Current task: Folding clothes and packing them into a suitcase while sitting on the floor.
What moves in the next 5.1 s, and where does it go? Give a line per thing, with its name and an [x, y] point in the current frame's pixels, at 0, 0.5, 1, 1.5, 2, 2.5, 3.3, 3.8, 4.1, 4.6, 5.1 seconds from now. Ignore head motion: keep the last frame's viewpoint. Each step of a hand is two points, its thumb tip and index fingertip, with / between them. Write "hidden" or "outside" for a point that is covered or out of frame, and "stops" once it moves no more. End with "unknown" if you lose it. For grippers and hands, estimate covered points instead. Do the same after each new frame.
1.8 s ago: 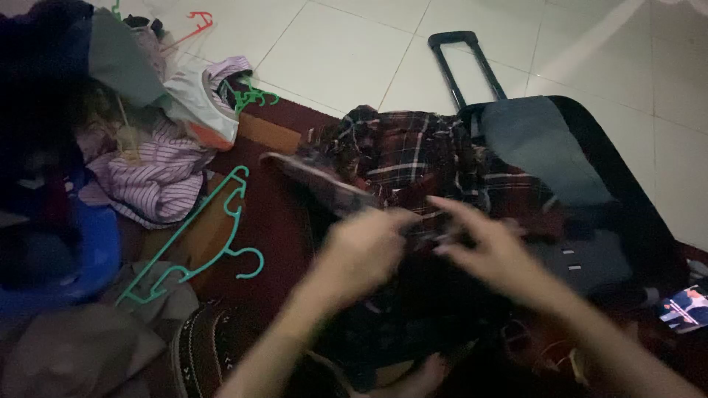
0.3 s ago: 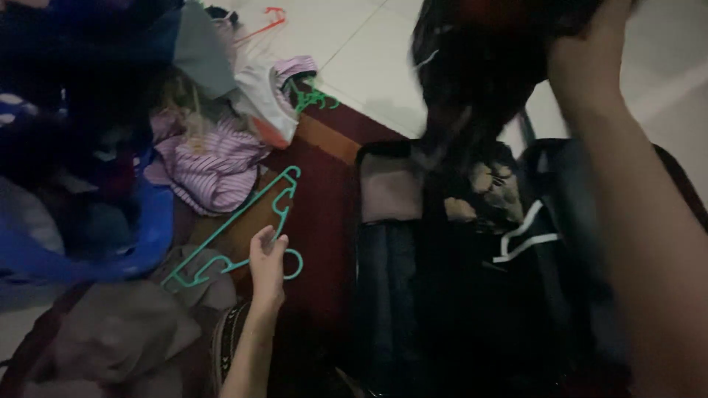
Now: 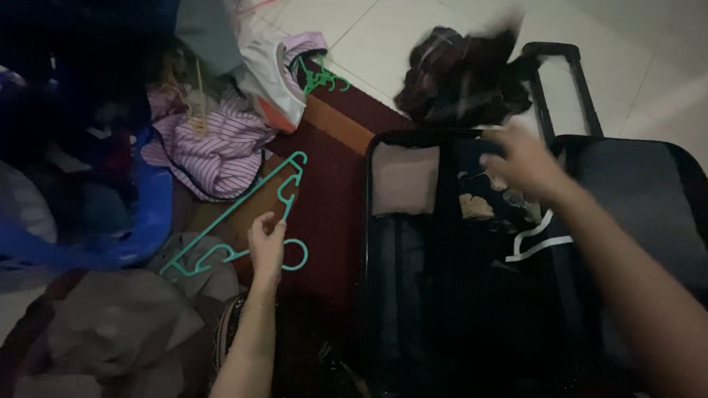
pink striped garment with black trim: [212, 149] [211, 137] [309, 191] [441, 284] [645, 295] [460, 283] [579, 356] [564, 357] [567, 370] [564, 363] [594, 377]
green plastic hanger: [312, 75] [312, 75] [312, 75] [333, 63] [359, 49] [392, 31] [691, 295] [563, 261] outside outside outside
white and beige garment: [269, 77] [269, 77] [279, 77] [299, 163] [333, 183] [332, 220] stops
left hand: [282, 221]/[272, 216] [242, 169]/[224, 152] [335, 229]/[340, 228] [485, 377]/[508, 365] [379, 208]/[389, 205] [365, 173]/[369, 151] [500, 328]/[482, 320] [456, 254]/[466, 253] [495, 313]/[509, 307] [454, 259]/[459, 248] [565, 348]/[565, 308]
right hand: [482, 162]/[483, 135] [440, 235]/[428, 213] [433, 259]/[421, 222] [480, 334]/[467, 295] [522, 345]/[513, 326] [571, 320]/[554, 318] [699, 336]/[700, 320] [621, 340]/[604, 311] [642, 327]/[673, 287] outside outside

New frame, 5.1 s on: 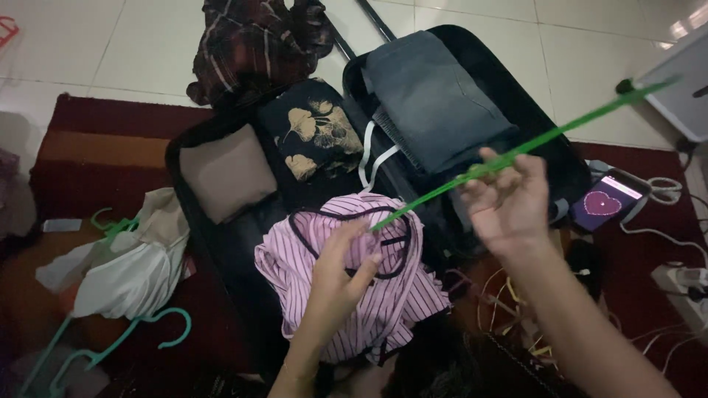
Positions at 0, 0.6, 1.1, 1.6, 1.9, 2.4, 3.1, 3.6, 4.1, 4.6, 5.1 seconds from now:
pink striped garment with black trim: [354, 282] [356, 279] [344, 272] [337, 274] [314, 257] [310, 269] [296, 270] [288, 272] [261, 253] [309, 266] [315, 268]
green plastic hanger: [514, 155] [477, 165] [450, 274] [453, 293] stops
left hand: [377, 257]/[364, 223] [339, 247]/[334, 227] [328, 275]/[322, 261] [292, 260]/[289, 250] [213, 245]/[181, 220] [359, 293]/[351, 269] [287, 261]/[310, 255] [133, 272]/[166, 261] [66, 202]/[90, 204] [238, 258]/[201, 233] [297, 300]/[296, 296]
right hand: [519, 153]/[486, 157] [516, 145]/[510, 138] [453, 232]/[464, 192] [415, 280]/[405, 240] [408, 277]/[407, 269] [407, 212]/[401, 220] [348, 274]/[350, 208] [412, 136]/[408, 129] [375, 126]/[370, 113] [435, 274]/[442, 267] [389, 299]/[349, 251]

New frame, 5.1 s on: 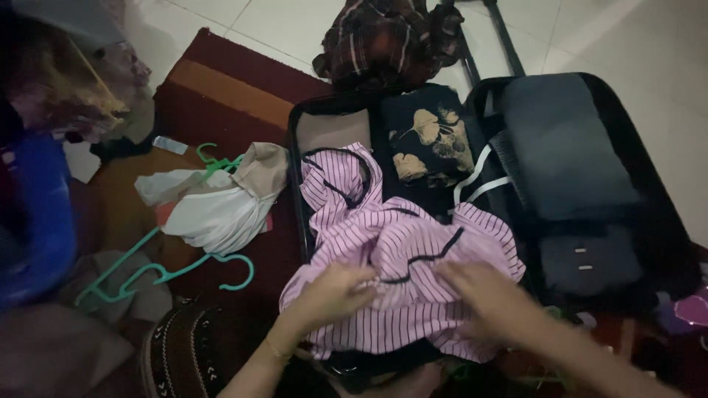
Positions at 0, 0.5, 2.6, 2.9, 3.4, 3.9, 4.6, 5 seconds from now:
pink striped garment with black trim: [398, 271] [408, 272] [428, 235] [435, 237] [443, 241] [421, 237] [408, 227] [417, 242]
left hand: [377, 295]/[374, 290] [410, 344]/[417, 320] [230, 191]/[221, 184] [348, 235]/[341, 219] [408, 258]/[404, 251] [197, 255]/[207, 257] [369, 256]/[368, 237] [392, 358]/[392, 347]
right hand: [461, 328]/[434, 266] [487, 285]/[487, 280] [660, 274]/[652, 253] [530, 273]/[525, 250] [499, 241]/[507, 205] [617, 197]/[657, 173] [454, 296]/[445, 267] [464, 298]/[458, 267]

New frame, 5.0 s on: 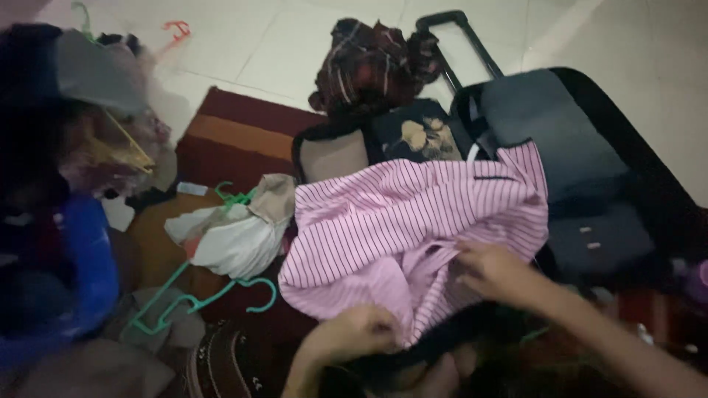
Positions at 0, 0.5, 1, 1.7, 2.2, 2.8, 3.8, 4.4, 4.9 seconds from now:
pink striped garment with black trim: [409, 238] [401, 248] [403, 238] [399, 231] [400, 218] [387, 219] [390, 233] [396, 242] [403, 234]
left hand: [397, 344]/[397, 336] [378, 285]/[365, 248] [344, 253]/[336, 251] [365, 271]/[374, 275] [310, 240]/[318, 239] [331, 227]/[312, 200] [373, 243]/[360, 234] [362, 269]/[359, 239] [368, 250]/[367, 223]
right hand: [462, 285]/[454, 257] [496, 316]/[491, 293] [518, 301]/[535, 301] [438, 281]/[437, 269] [507, 213]/[505, 196] [473, 277]/[464, 254] [428, 309]/[408, 282] [423, 298]/[405, 272] [412, 318]/[394, 292]

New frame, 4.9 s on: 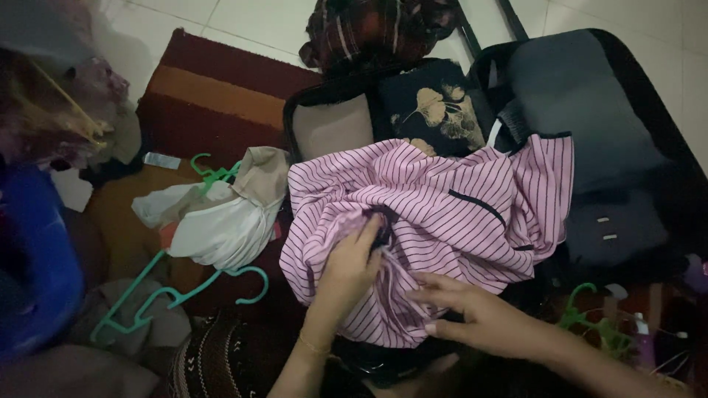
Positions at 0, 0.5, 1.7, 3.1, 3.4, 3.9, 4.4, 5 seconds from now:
pink striped garment with black trim: [418, 232] [421, 233] [412, 232] [439, 238] [443, 244] [401, 238] [396, 228] [392, 225]
left hand: [377, 249]/[376, 218] [377, 287]/[378, 279] [442, 291]/[439, 263] [399, 263]/[390, 264] [444, 374]/[435, 368] [234, 177]/[229, 171] [216, 202]/[206, 198] [240, 223]/[230, 225]
right hand: [430, 331]/[406, 297] [436, 312]/[430, 268] [544, 335]/[550, 273] [596, 266]/[568, 255] [632, 241]/[627, 190] [546, 278]/[534, 241] [505, 279]/[501, 258] [459, 289]/[448, 259]

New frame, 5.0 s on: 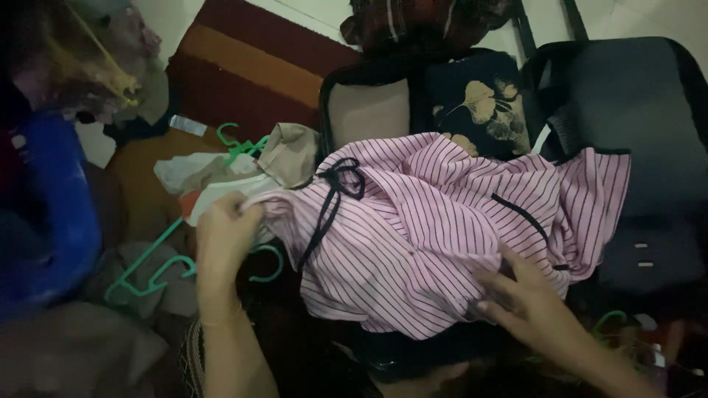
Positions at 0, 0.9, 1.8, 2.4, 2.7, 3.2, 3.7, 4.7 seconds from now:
pink striped garment with black trim: [420, 232] [421, 207] [429, 219] [430, 225] [422, 215] [415, 231] [415, 222] [418, 194]
left hand: [263, 210]/[252, 210] [353, 221]/[339, 233] [367, 226]/[346, 239] [317, 213]/[324, 213] [238, 194]/[254, 187] [245, 195]/[269, 188] [282, 184]/[307, 173] [290, 202]/[289, 174]
right hand: [482, 307]/[473, 274] [527, 259]/[532, 221] [426, 257]/[416, 238] [477, 237]/[479, 217] [604, 159]/[620, 166] [493, 264]/[486, 251] [440, 225]/[437, 222] [548, 111]/[550, 117]

